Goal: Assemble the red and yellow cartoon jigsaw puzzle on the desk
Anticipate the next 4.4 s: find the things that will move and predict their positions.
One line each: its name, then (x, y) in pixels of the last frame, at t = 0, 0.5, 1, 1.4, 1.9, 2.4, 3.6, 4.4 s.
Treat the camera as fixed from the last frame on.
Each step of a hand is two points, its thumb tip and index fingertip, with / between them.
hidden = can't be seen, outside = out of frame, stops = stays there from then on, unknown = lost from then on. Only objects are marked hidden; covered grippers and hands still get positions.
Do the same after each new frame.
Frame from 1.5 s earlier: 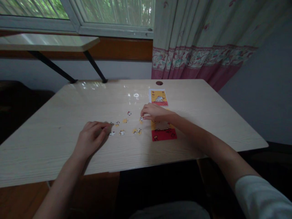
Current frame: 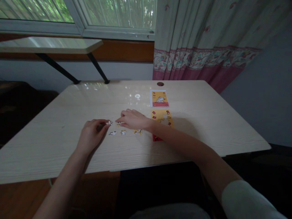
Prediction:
white jigsaw piece with black lines: (110, 122) (114, 123) (136, 123) (137, 126) (137, 126) (136, 127) (135, 137) hidden
white and yellow jigsaw piece with dark marks: (119, 123) (130, 121) (143, 126) (144, 126) (146, 137) stops
yellow and white jigsaw piece with black outline: (140, 131) (140, 131) (140, 131) (140, 131) (140, 131) (140, 131) (143, 130) (165, 125)
left hand: (109, 125)/(108, 123) (112, 124)/(112, 121) (133, 123)/(135, 124) (134, 124)/(135, 122) (134, 123)/(135, 124) (135, 126)/(135, 125) (134, 136)/(134, 136) (164, 124)/(163, 126)
right hand: (121, 125)/(117, 122) (130, 121)/(130, 122) (146, 123)/(146, 124) (146, 125)/(147, 125) (147, 134)/(147, 134) (144, 130)/(140, 130) (146, 131)/(145, 130) (173, 119)/(171, 119)

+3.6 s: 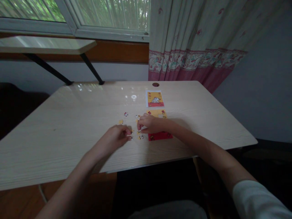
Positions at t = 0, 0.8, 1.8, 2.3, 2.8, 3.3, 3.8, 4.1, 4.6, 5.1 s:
yellow and white jigsaw piece with black outline: (139, 130) (161, 125) (162, 121) (161, 117) (163, 126) stops
left hand: (130, 136)/(130, 137) (160, 124)/(159, 126) (162, 119)/(163, 118) (160, 116)/(161, 113) (159, 126)/(161, 125) (159, 126)/(162, 127) (159, 126)/(162, 127) (160, 127)/(162, 127) (161, 127)/(162, 127) (138, 125)/(140, 127)
right hand: (142, 132)/(141, 131) (168, 119)/(166, 119) (163, 123)/(163, 125) (163, 122)/(164, 121) (166, 127)/(167, 127) (167, 126)/(166, 126) (165, 127)/(167, 126) (165, 127)/(167, 126) (166, 126)/(168, 125) (167, 123)/(169, 123)

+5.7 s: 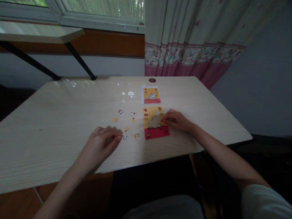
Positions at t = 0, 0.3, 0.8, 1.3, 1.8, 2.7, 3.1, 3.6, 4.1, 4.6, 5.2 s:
white jigsaw piece with black lines: (125, 137) (124, 137) (126, 137) (153, 119) (158, 121) (157, 117) (157, 118) (154, 124) (155, 125) stops
left hand: (121, 138)/(122, 136) (124, 139)/(123, 136) (125, 138)/(125, 138) (152, 122)/(152, 121) (156, 121)/(153, 119) (155, 119)/(156, 115) (155, 119)/(154, 116) (149, 124)/(151, 123) (151, 127)/(155, 128) stops
right hand: (164, 122)/(162, 122) (166, 118)/(164, 119) (166, 118)/(164, 119) (164, 119)/(163, 120) (160, 123)/(156, 120) (159, 119)/(158, 117) (159, 119)/(159, 116) (158, 125)/(159, 123) (158, 126)/(158, 124) (160, 128)/(158, 127) (160, 128)/(159, 127)

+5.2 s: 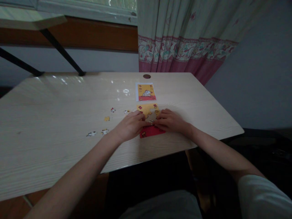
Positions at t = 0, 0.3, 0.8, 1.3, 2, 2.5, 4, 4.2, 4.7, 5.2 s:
white and yellow jigsaw piece with dark marks: (131, 134) (131, 134) (131, 134) (132, 134) (132, 138) (137, 130) (147, 122) stops
left hand: (146, 126)/(152, 125) (145, 125)/(152, 125) (132, 124)/(134, 125) (129, 136)/(129, 138) (130, 137)/(129, 138) (135, 130)/(133, 132) (141, 122)/(141, 122) (138, 119)/(138, 121) (94, 119)/(94, 119) (86, 121)/(84, 120)
right hand: (156, 126)/(155, 125) (156, 124)/(155, 124) (161, 114)/(162, 116) (161, 114)/(162, 116) (161, 115)/(161, 116) (160, 115)/(160, 117) (154, 126)/(151, 124) (160, 118)/(158, 117) (164, 113)/(163, 114) (157, 121)/(155, 120)

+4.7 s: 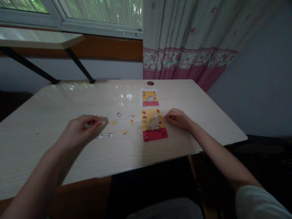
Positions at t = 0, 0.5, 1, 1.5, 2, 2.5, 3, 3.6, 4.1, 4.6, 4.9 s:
left hand: (102, 123)/(102, 123) (95, 124)/(93, 124) (94, 125)/(92, 124) (94, 124)/(93, 124) (95, 125)/(93, 125) (96, 125)/(93, 125) (97, 126)/(95, 125) (97, 125)/(95, 125) (98, 126)/(95, 126) (96, 126)/(93, 126) (95, 133)/(95, 132)
right hand: (167, 118)/(166, 119) (160, 125)/(158, 125) (160, 126)/(158, 125) (159, 126)/(156, 125) (160, 126)/(157, 124) (161, 125)/(158, 124) (162, 122)/(160, 122) (163, 121)/(161, 121) (163, 120)/(162, 121) stops

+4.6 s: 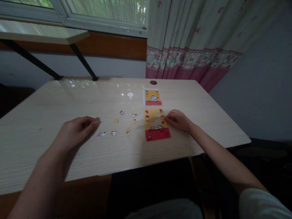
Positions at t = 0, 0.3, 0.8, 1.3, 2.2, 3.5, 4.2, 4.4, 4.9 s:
white jigsaw piece with yellow edge: (114, 133) (114, 133) (114, 133) (113, 133) (114, 132) (139, 116) (161, 115) (161, 116) (160, 119)
left hand: (98, 124)/(95, 124) (97, 131)/(97, 130) (98, 135)/(100, 133) (110, 134)/(112, 133) (113, 133)/(116, 130) (139, 118)/(139, 117) (161, 119)/(158, 116) (161, 119)/(158, 116) (158, 121)/(159, 120)
right hand: (166, 119)/(166, 121) (166, 120)/(166, 121) (166, 120)/(166, 121) (166, 119)/(166, 121) (166, 120)/(166, 121) (166, 119)/(165, 121) (164, 116)/(163, 115) (163, 119)/(162, 115) (164, 121)/(163, 119)

